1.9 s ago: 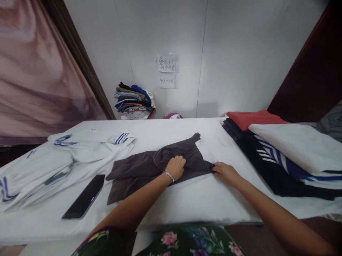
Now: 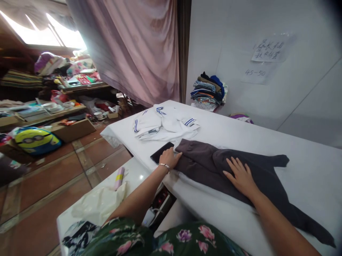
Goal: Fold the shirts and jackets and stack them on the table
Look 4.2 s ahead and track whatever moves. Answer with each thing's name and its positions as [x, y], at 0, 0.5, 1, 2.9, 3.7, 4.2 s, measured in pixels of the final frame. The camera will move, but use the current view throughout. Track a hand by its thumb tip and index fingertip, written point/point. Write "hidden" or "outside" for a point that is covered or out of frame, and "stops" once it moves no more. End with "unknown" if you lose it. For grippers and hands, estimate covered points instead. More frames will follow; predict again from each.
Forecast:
white printed shirt with dark gray sleeves: [230, 171] [230, 172] [232, 172] [272, 186] [269, 183] [271, 182]
left hand: [181, 153]/[173, 149] [175, 155]/[169, 157] [175, 148]/[173, 156] unknown
right hand: [226, 171]/[227, 158] [225, 171]/[226, 160] [224, 171]/[226, 159] [301, 214]/[294, 205] [311, 192]/[311, 175] [290, 158]/[296, 143]

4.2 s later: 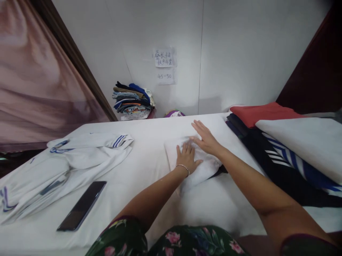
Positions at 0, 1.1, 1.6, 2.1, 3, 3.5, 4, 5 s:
white printed shirt with dark gray sleeves: [194, 161] [195, 161] [195, 160] [182, 168] stops
left hand: [202, 159]/[195, 147] [186, 144]/[181, 142] unknown
right hand: [194, 138]/[193, 125] [205, 146]/[206, 140] [221, 153]/[221, 153] [203, 176]/[208, 162] [199, 143]/[200, 139] [203, 162]/[201, 160] [198, 160]/[203, 151] [193, 143]/[199, 140]

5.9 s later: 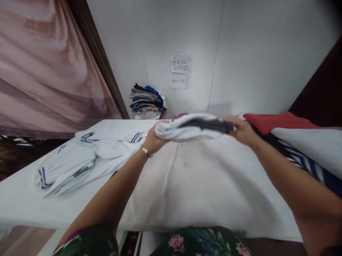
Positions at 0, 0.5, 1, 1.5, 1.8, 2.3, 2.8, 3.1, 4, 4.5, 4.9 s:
white printed shirt with dark gray sleeves: [194, 128] [193, 164] [195, 165] [195, 166] [196, 169] [198, 170] [194, 169] stops
left hand: [173, 140]/[171, 129] [164, 187]/[176, 180] [188, 164]/[186, 153] [189, 162]/[187, 154] [197, 167]/[193, 155] [198, 171]/[195, 160] [190, 150]/[186, 147] [187, 150]/[183, 148] [182, 186]/[182, 173] [171, 189]/[182, 178] [173, 190]/[181, 179]
right hand: [222, 133]/[220, 126] [224, 180]/[216, 180] [205, 147]/[207, 144] [208, 153]/[209, 147] [191, 143]/[193, 134] [192, 148]/[196, 143] [195, 150]/[197, 144] [197, 149]/[200, 145] [223, 185]/[217, 178] [226, 191]/[220, 190] [222, 183]/[223, 189]

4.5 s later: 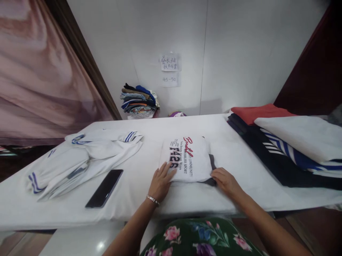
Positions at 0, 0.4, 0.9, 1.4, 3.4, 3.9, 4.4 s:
white printed shirt with dark gray sleeves: [187, 160] [186, 161] [187, 161] [187, 161] [188, 162] [191, 142] [187, 162]
left hand: [165, 181]/[175, 171] [167, 183]/[174, 172] [179, 162]/[177, 151] [179, 163]/[176, 151] [164, 170]/[167, 155] [161, 133]/[164, 135] [169, 146]/[163, 146]
right hand: [216, 177]/[210, 178] [211, 171]/[213, 177] [209, 173]/[207, 165] [209, 157]/[206, 152] [211, 168]/[203, 158] [206, 127]/[205, 128] [203, 146]/[202, 147]

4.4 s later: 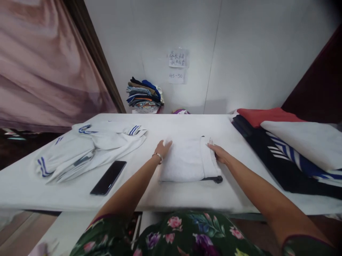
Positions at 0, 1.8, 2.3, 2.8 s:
right hand: [206, 145]/[205, 145] [209, 148]/[204, 153] [211, 151]/[207, 147] [225, 155]/[220, 151]

